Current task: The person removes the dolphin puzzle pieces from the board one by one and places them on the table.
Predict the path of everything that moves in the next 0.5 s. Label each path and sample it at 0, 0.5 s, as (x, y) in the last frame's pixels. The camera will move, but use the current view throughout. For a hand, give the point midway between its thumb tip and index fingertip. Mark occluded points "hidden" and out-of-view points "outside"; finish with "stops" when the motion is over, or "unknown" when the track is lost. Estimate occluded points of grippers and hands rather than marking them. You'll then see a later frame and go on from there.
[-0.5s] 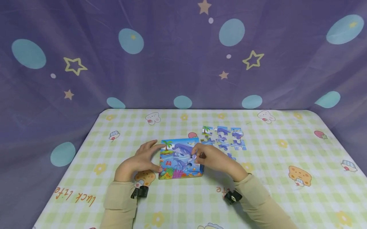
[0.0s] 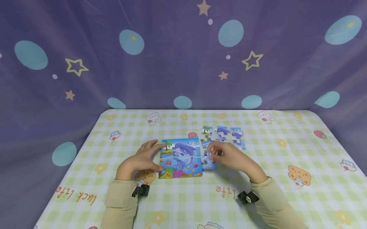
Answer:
blue dolphin puzzle piece: (209, 162) (227, 158)
right hand: (204, 156) (222, 149)

